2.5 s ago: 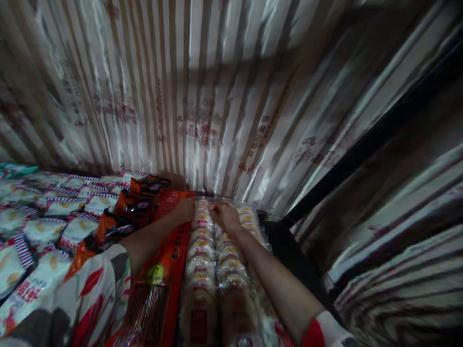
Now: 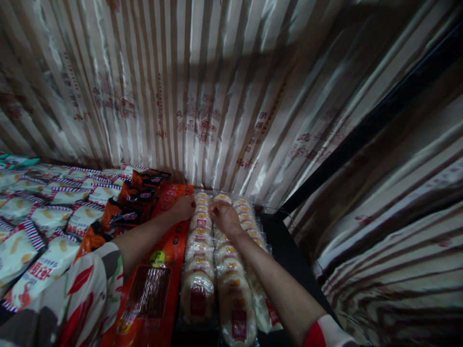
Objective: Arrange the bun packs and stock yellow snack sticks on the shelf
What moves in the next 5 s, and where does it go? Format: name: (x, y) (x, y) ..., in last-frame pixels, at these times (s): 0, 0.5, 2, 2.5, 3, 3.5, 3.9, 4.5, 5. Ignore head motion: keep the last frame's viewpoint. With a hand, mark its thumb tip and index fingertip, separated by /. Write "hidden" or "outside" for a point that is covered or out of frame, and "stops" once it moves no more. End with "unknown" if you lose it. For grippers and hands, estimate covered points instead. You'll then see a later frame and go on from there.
clear-wrapped round bun pack with red label: (199, 254) (199, 254) (199, 254) (199, 254) (199, 254) (199, 254) (199, 246) stops
clear-wrapped round bun pack with red label: (200, 242) (200, 242) (200, 234) (200, 231) (201, 229) (201, 229) (202, 226) (201, 225) hidden
right hand: (213, 213)/(210, 213) (212, 213)/(210, 213) (210, 218)/(209, 218) (212, 218)/(211, 219) (211, 217)/(210, 218) (211, 217)/(210, 218) (212, 218)/(210, 217) (214, 228)/(212, 230) (214, 227)/(212, 229)

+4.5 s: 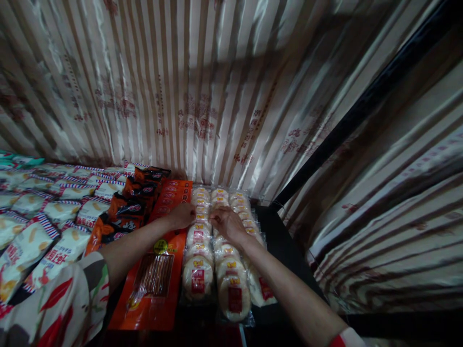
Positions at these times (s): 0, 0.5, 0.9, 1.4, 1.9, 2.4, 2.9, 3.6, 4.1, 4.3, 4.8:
clear-wrapped round bun pack with red label: (198, 277) (198, 277) (198, 277) (198, 277) (198, 277) (198, 277) (198, 277) (198, 277) (197, 267) stops
clear-wrapped round bun pack with red label: (198, 253) (198, 253) (198, 253) (198, 253) (198, 251) (199, 246) (198, 246) (199, 248) (199, 242) (199, 240) hidden
left hand: (192, 217)/(194, 222) (191, 213)/(192, 216) (191, 235)/(191, 235) (189, 235)/(192, 237) (190, 230)/(192, 232) (190, 229)/(191, 230) (187, 231)/(188, 229) (184, 257)/(187, 257) (188, 240)/(191, 244) (189, 239)/(192, 241) (190, 238)/(193, 240)
right hand: (213, 220)/(211, 222) (213, 219)/(211, 221) (213, 219)/(211, 222) (211, 219)/(211, 222) (211, 221)/(211, 222) (209, 230)/(211, 232) (208, 229)/(210, 232) (208, 229)/(209, 232) (208, 230)/(209, 232) (209, 230)/(208, 230) (207, 243)/(209, 244)

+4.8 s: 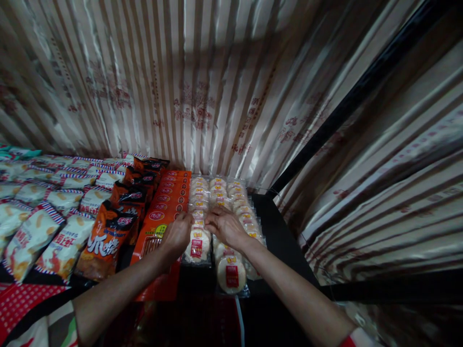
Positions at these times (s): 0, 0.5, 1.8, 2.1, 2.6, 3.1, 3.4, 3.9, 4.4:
left hand: (190, 222)/(193, 225) (189, 224)/(192, 224) (211, 176)/(214, 178) (211, 175)/(213, 178) (211, 176)/(213, 178) (211, 176)/(213, 179) stops
right hand: (206, 227)/(208, 228) (206, 226)/(207, 227) (225, 177)/(222, 179) (225, 175)/(223, 177) (226, 177)/(223, 177) (226, 185)/(225, 185) (227, 184)/(225, 185) stops

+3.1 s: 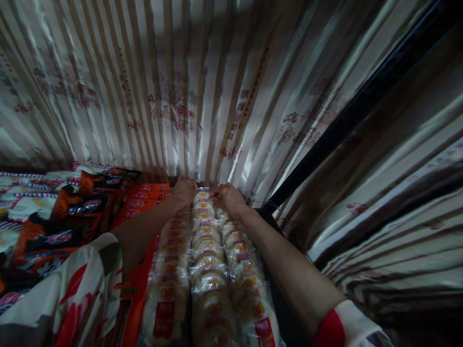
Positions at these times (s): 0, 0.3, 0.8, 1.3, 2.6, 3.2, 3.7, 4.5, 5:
left hand: (194, 188)/(196, 191) (195, 189)/(199, 191) (196, 196)/(197, 197) (194, 193)/(197, 195) (195, 193)/(197, 195) (194, 194)/(197, 195) (194, 194)/(196, 195) (193, 202)/(195, 204) (193, 203)/(195, 204)
right hand: (213, 199)/(212, 199) (214, 197)/(212, 199) (212, 195)/(211, 197) (215, 194)/(213, 196) (213, 209)/(212, 211) (213, 206)/(214, 208) (213, 204)/(214, 204) (213, 205)/(211, 206) (211, 219)/(212, 222)

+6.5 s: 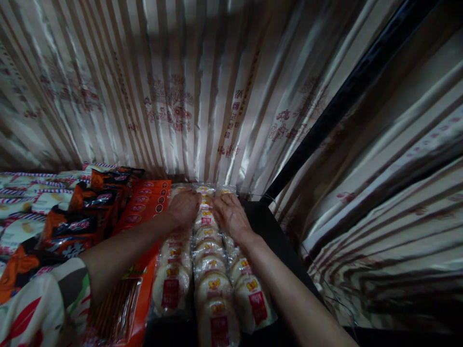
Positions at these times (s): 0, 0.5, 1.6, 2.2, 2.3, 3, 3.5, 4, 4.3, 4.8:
left hand: (197, 204)/(197, 206) (197, 204)/(198, 206) (200, 222)/(199, 223) (200, 226)/(200, 225) (201, 226)/(200, 225) (201, 222)/(201, 221) (200, 220)/(200, 219) (196, 218)/(198, 219) (196, 217)/(197, 219) (201, 223)/(201, 223)
right hand: (213, 210)/(211, 209) (211, 223)/(210, 225) (213, 225)/(211, 225) (214, 223)/(212, 225) (214, 223)/(212, 225) (214, 220)/(211, 222) (219, 220)/(217, 223) (219, 217)/(216, 219) stops

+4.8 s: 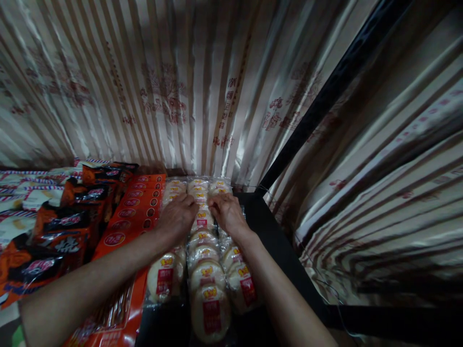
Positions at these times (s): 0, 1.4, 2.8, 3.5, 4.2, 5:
clear-wrapped round bun pack with red label: (203, 240) (203, 240) (203, 231) (204, 230) (204, 228) (205, 226)
left hand: (195, 215)/(195, 215) (198, 223)/(196, 224) (193, 215)/(194, 212) (194, 237)/(194, 241) (194, 230)/(195, 233) (192, 225)/(195, 226)
right hand: (213, 208)/(210, 208) (213, 209)/(211, 209) (214, 215)/(215, 217) (215, 214)/(215, 217) (216, 214)/(215, 215) (214, 227)/(216, 229)

